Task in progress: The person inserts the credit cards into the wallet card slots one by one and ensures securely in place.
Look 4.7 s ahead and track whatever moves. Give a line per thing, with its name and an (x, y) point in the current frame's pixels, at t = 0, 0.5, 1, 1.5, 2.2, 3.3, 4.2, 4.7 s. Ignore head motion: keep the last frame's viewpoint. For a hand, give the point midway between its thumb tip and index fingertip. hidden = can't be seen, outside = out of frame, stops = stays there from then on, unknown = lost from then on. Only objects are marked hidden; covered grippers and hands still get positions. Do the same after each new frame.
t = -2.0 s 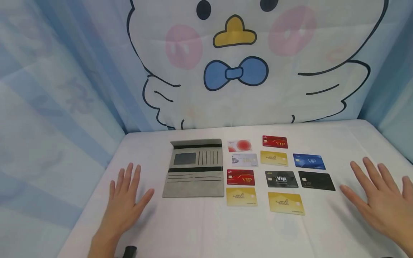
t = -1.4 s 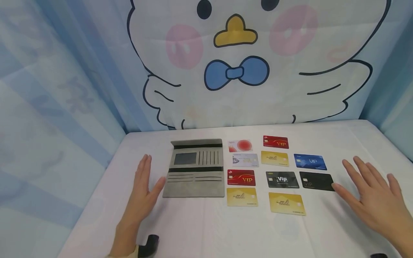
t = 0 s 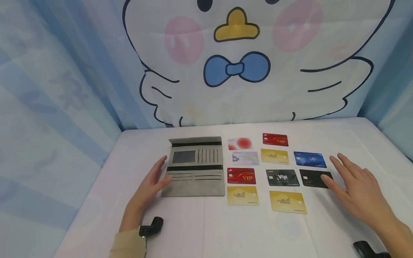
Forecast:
plain black credit card: (316, 178) (316, 178) (316, 178) (316, 178) (317, 178) (320, 178) (290, 163) (265, 158)
left hand: (171, 166) (175, 174) (173, 176) unknown
right hand: (325, 166) (325, 165) (321, 169) (316, 174) (313, 178) (317, 174) (291, 156) (265, 151)

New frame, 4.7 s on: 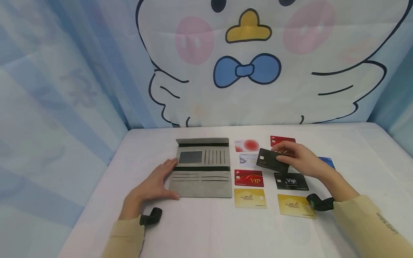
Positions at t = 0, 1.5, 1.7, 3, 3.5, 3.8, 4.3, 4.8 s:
plain black credit card: (274, 161) (216, 163) (206, 165) (186, 171) (186, 174) (185, 174) (184, 178) (184, 178)
right hand: (274, 154) (217, 157) (207, 158) (188, 165) (187, 168) (186, 171) (187, 176) (186, 177)

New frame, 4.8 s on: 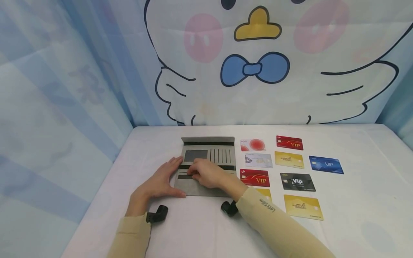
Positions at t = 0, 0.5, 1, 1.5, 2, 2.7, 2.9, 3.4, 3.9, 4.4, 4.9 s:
right hand: (192, 175) (205, 164) (229, 157) (246, 156) (267, 154) (301, 152) (305, 153) (313, 159) (320, 162) (323, 163) (324, 163)

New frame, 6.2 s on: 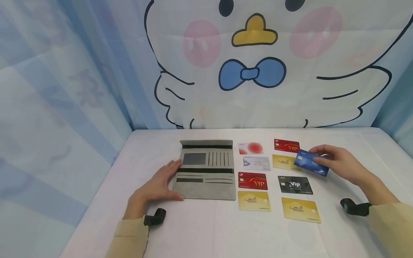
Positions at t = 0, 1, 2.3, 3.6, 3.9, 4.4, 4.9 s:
blue VIP card: (312, 163) (262, 158) (209, 159) (190, 169) (190, 170) (189, 171) (188, 173)
right hand: (309, 154) (262, 151) (209, 153) (190, 162) (190, 165) (189, 166) (189, 170)

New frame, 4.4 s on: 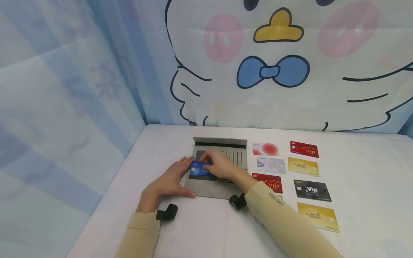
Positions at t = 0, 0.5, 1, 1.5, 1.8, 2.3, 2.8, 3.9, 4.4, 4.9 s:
right hand: (203, 164) (202, 168) (202, 172) (201, 172) (200, 172) (210, 161) (230, 155) (271, 166) (291, 183) (309, 201)

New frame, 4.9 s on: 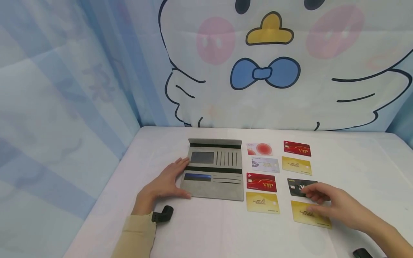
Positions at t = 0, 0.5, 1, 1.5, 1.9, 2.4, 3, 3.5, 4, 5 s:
gold credit card: (311, 214) (310, 213) (311, 213) (311, 212) (304, 212) (291, 197) (263, 180) (239, 170) (221, 165) (197, 162)
right hand: (302, 199) (306, 210) (307, 212) (306, 205) (301, 202) (290, 188) (266, 172) (244, 163) (225, 159) (203, 157)

